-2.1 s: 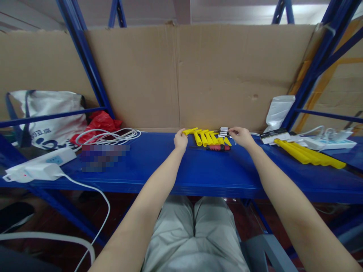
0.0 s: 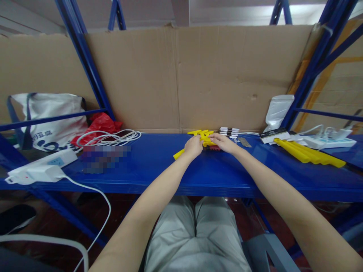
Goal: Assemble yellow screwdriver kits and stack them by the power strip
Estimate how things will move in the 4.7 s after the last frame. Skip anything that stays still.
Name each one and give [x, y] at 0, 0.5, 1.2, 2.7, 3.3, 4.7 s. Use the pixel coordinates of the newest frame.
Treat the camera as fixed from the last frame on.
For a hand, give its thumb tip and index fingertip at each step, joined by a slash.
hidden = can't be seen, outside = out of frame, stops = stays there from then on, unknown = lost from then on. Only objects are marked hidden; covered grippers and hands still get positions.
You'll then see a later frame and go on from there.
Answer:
flat metal scraper blade: [247, 142] [247, 142] hidden hidden [228, 122] [211, 135]
left hand: [202, 141]/[202, 139] [204, 143]/[204, 141] [204, 144]/[204, 142] [205, 145]/[205, 141] [205, 145]/[203, 137] [205, 143]/[209, 136]
right hand: [210, 138]/[206, 139] [245, 140]/[249, 140] [242, 143]/[249, 143] unknown

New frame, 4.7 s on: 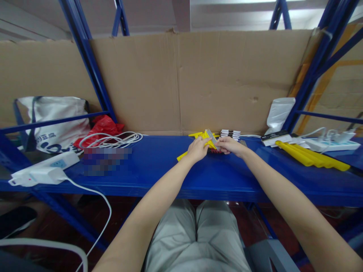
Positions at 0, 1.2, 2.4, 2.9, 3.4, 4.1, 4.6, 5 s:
flat metal scraper blade: [212, 138] [217, 143] [217, 145] [216, 146] [216, 145] [216, 146] [215, 147] hidden
small yellow clamp plate: [228, 144] [228, 144] [228, 144] [230, 141] [232, 138] [224, 137] [216, 142] [215, 144]
left hand: [207, 145]/[211, 138] [211, 149]/[217, 143] [210, 148]/[214, 143] [210, 149]/[214, 144] [210, 149]/[214, 144] [210, 149]/[213, 144] [210, 151]/[210, 144] [211, 150]/[211, 146]
right hand: [212, 145]/[217, 146] [215, 143]/[218, 142] [228, 145]/[230, 148] [231, 146]/[231, 148] [238, 134]/[237, 136] [223, 135]/[222, 135] [213, 140]/[219, 144] [210, 141]/[218, 146]

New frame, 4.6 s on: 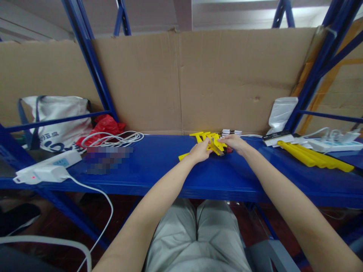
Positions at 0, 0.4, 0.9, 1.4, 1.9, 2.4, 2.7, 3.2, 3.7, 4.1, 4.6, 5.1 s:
small yellow clamp plate: [217, 141] [216, 144] [217, 147] [217, 146] [217, 148] [217, 149] [218, 150] [221, 152] [221, 152] [219, 148] [219, 146] [217, 144]
left hand: [211, 150]/[211, 144] [212, 150]/[211, 145] [212, 148]/[215, 143] [211, 148]/[214, 143] [212, 151]/[215, 147] [213, 151]/[216, 147] [213, 152]/[216, 148] [215, 153]/[219, 150] [215, 153]/[219, 149] [213, 149]/[217, 145] [212, 148]/[214, 138] [209, 147]/[212, 138]
right hand: [214, 139]/[220, 144] [211, 141]/[219, 145] [213, 142]/[221, 141] [244, 145]/[240, 145] [239, 146]/[237, 147] [235, 148]/[237, 147] [229, 142]/[228, 145] [217, 143]/[219, 145] [217, 144]/[217, 143] [217, 140]/[217, 140] [212, 139]/[217, 143] [212, 139]/[215, 143]

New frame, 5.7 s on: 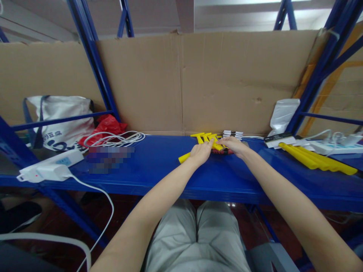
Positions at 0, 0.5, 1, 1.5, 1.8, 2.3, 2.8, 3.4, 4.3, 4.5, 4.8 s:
yellow T-shaped scraper handle: [197, 151] [196, 141] [196, 146] [199, 155] stops
flat metal scraper blade: hidden hidden [198, 123] hidden hidden hidden hidden hidden [208, 133] stops
small yellow clamp plate: [217, 145] [205, 132] [197, 127] hidden hidden hidden hidden hidden hidden hidden hidden
small silver screw: hidden hidden hidden hidden hidden hidden [228, 137] [214, 142] hidden hidden hidden
left hand: [208, 148]/[213, 139] [204, 136]/[205, 129] [202, 132]/[201, 133] [209, 145]/[210, 144] [211, 148]/[212, 147] [210, 147]/[212, 146] [209, 145]/[211, 144] [211, 145]/[213, 145] [212, 144]/[213, 142] stops
right hand: [213, 142]/[216, 145] [246, 145]/[242, 143] [244, 146]/[242, 143] [245, 145]/[242, 146] [246, 146]/[243, 146] [246, 147]/[243, 145] [227, 137]/[225, 139] [214, 141]/[215, 143] [214, 140]/[217, 135] stops

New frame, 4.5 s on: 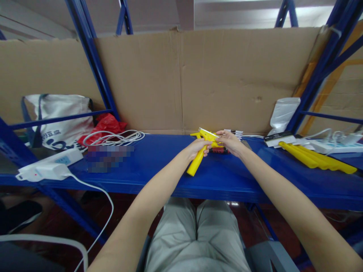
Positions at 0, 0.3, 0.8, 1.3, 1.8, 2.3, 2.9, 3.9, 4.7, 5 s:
red and black screwdriver: [220, 150] [220, 150] [220, 150] [225, 141] [238, 129] [239, 127] [238, 127] [233, 126] [233, 127] [235, 130]
left hand: [212, 143]/[213, 141] [211, 142]/[211, 141] [206, 142]/[206, 140] [203, 140]/[203, 139] [205, 142]/[205, 142] [205, 145]/[206, 144] [205, 144]/[206, 144] [207, 142]/[206, 142] [205, 140]/[205, 140] [202, 143]/[203, 141]
right hand: [214, 139]/[217, 134] [213, 138]/[216, 135] [223, 155]/[225, 152] [226, 143]/[231, 143] [243, 117]/[245, 126] [244, 117]/[246, 125] [245, 117]/[245, 124] [245, 116]/[243, 120] [245, 116]/[246, 123] [243, 119]/[247, 124]

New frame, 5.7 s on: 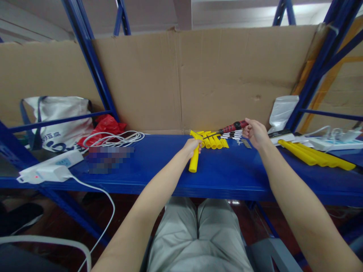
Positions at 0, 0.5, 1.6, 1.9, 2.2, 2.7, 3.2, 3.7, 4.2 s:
right hand: [243, 117]/[248, 124] [241, 118]/[242, 121] [245, 117]/[249, 124] [246, 115]/[244, 121] [244, 117]/[248, 124] stops

